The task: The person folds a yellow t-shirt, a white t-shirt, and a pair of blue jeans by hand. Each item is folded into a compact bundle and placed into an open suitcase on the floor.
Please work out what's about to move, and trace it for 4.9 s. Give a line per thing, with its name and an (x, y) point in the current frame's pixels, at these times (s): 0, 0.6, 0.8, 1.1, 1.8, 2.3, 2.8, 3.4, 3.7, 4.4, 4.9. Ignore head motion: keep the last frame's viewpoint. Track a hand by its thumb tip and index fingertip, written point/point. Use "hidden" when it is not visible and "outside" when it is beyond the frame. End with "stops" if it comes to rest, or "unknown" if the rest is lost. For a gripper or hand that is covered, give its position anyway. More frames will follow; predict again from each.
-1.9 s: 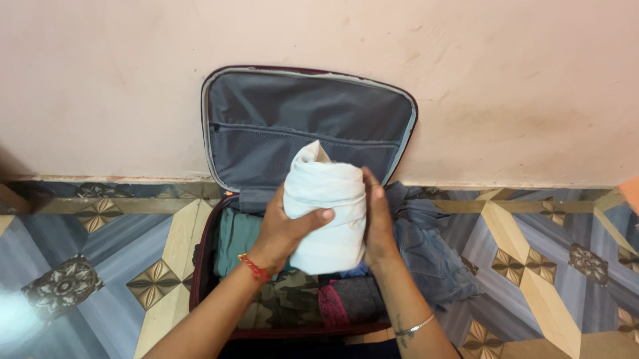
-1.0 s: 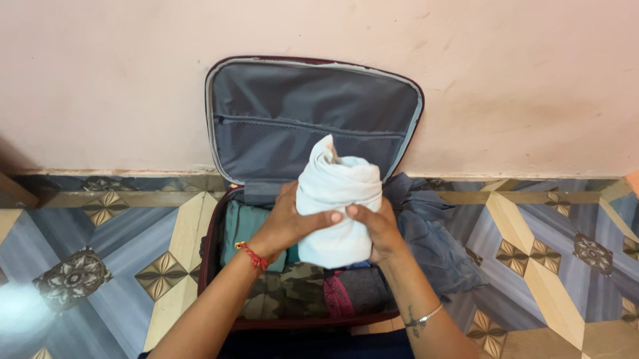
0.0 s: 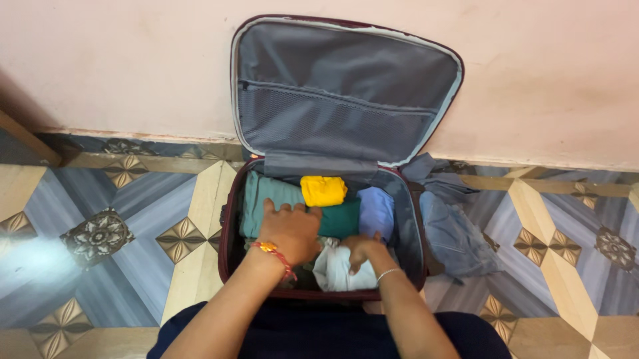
rolled white t-shirt: (339, 267) (335, 274) (335, 274) (352, 252) (359, 202) (363, 194) (362, 195) (359, 194) (365, 196) (364, 203) (364, 203)
left hand: (313, 245)/(312, 215) (317, 251)/(313, 222) (317, 255)/(314, 225) (315, 262)/(313, 230) (318, 271)/(315, 259) (324, 278)/(319, 267) (314, 282)/(310, 268) (322, 286)/(316, 275) (320, 288)/(318, 274) (311, 286)/(312, 270) (306, 275)/(305, 265)
right hand: (353, 276)/(342, 244) (351, 286)/(339, 256) (348, 288)/(338, 258) (355, 256)/(351, 238) (362, 206)/(368, 211) (335, 225)/(341, 206) (345, 220)/(344, 202) (336, 224)/(344, 200) (335, 235)/(340, 209) (460, 263)/(466, 268) (462, 270)/(466, 274)

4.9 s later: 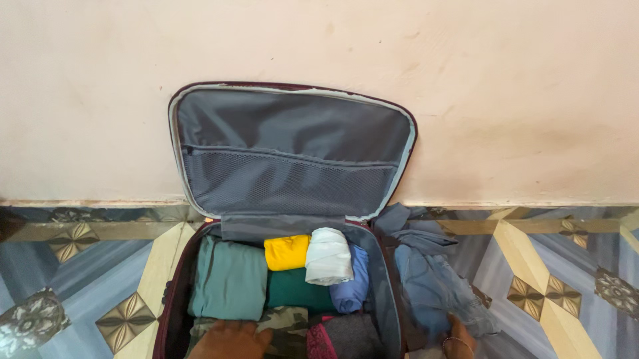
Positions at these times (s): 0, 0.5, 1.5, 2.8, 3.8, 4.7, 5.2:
blue jeans: (439, 291) (483, 271) outside (207, 193) (222, 266) (263, 313) (259, 321)
left hand: (257, 351)/(258, 336) outside/(266, 333) (273, 279)/(255, 268) (146, 243)/(144, 184) (177, 272)/(194, 238) (257, 247)/(234, 215) (273, 334)/(257, 255)
right hand: (441, 325)/(447, 328) (532, 252)/(527, 228) (286, 350)/(260, 308) (355, 241)/(349, 238) (331, 251)/(333, 224) (340, 243)/(337, 237) (355, 240)/(351, 238)

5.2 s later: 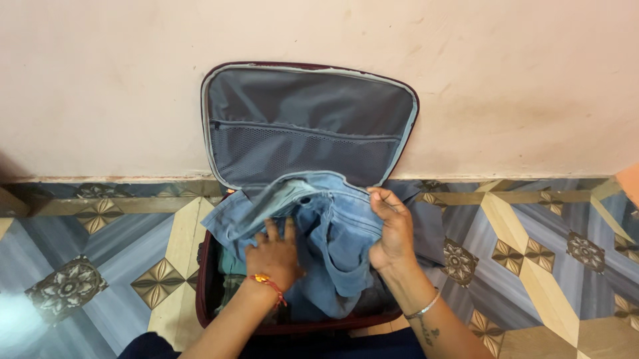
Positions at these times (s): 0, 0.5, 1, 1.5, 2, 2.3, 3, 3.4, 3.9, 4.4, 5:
blue jeans: (315, 239) (324, 246) (339, 283) (330, 255) (310, 247) (303, 245) (285, 231) (302, 260) (306, 247) (305, 249) (303, 253)
left hand: (304, 277)/(287, 214) (303, 250)/(287, 200) (306, 288)/(314, 213) (299, 232)/(289, 228) (291, 205)/(279, 212) (277, 196)/(272, 203) (262, 198)/(268, 201) (297, 209)/(303, 209) (308, 240)/(312, 199) (323, 246)/(324, 211) (317, 234)/(314, 212)
right hand: (374, 193)/(371, 192) (419, 218)/(412, 213) (448, 239)/(443, 239) (432, 183)/(426, 181) (370, 200)/(361, 197) (351, 212)/(334, 205) (291, 278)/(313, 217) (322, 240)/(321, 218) (340, 229)/(340, 208) (341, 235)/(339, 211) (338, 225)/(330, 215)

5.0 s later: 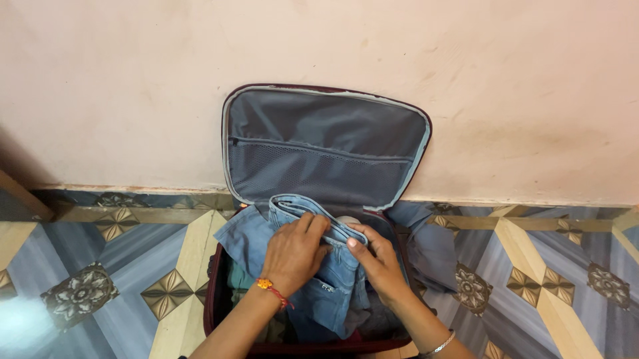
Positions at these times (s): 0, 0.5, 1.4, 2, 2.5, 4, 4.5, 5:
blue jeans: (315, 267) (315, 268) (301, 259) (265, 241) (253, 238) (376, 240) (370, 256) (357, 249)
left hand: (328, 249)/(326, 227) (324, 255)/(338, 239) (293, 211)/(288, 200) (199, 175)/(186, 175) (182, 173)/(172, 173) (312, 209)/(294, 198) (325, 210)/(328, 227) (302, 199)/(301, 195)
right hand: (350, 240)/(341, 230) (365, 234)/(355, 231) (322, 274)/(330, 224) (321, 259)/(321, 249) (293, 307)/(305, 292) (440, 220)/(413, 196) (423, 227)/(408, 207) (411, 222)/(403, 206)

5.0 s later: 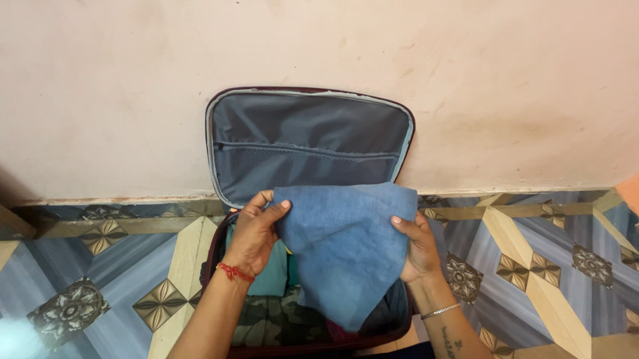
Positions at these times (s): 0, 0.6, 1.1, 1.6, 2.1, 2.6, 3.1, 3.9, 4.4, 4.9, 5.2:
blue jeans: (342, 249) (335, 259) (330, 260) (333, 261) (332, 258) (337, 257) (349, 257) (332, 259) (337, 242) (330, 252) (325, 256)
left hand: (285, 202)/(284, 198) (288, 202)/(281, 221) (274, 203)/(272, 220) (279, 203)/(275, 218) (283, 203)/(280, 215) (286, 203)/(284, 215) (312, 217)/(300, 213) (286, 205)/(292, 210) (290, 195)/(290, 199) (293, 202)/(278, 169) (287, 222)/(274, 174)
right hand: (394, 218)/(386, 203) (401, 208)/(396, 209) (389, 214)/(384, 220) (397, 210)/(388, 215) (398, 210)/(395, 214) (404, 208)/(396, 212) (419, 205)/(407, 210) (382, 218)/(380, 211) (404, 208)/(409, 210) (403, 208)/(409, 197) (381, 218)/(384, 205)

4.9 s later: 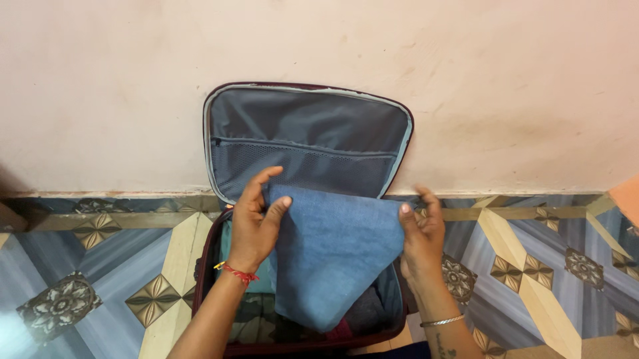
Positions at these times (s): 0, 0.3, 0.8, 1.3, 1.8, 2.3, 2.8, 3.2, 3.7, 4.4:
blue jeans: (329, 251) (323, 254) (320, 260) (320, 262) (314, 264) (306, 279) (301, 274) (299, 266) (295, 264) (307, 266)
left hand: (292, 200)/(278, 168) (286, 221)/(273, 173) (281, 215)/(275, 205) (283, 215)/(275, 201) (295, 230)/(287, 189) (328, 254)/(324, 222) (320, 236)/(309, 220) (310, 222)/(297, 208) (304, 215)/(290, 202) (319, 230)/(303, 219)
right hand: (402, 208)/(408, 197) (380, 218)/(382, 205) (364, 237)/(380, 201) (366, 233)/(379, 221) (351, 237)/(356, 227) (332, 251)/(339, 216) (336, 264)/(330, 236) (347, 231)/(354, 228) (312, 264)/(317, 235) (326, 244)/(343, 208)

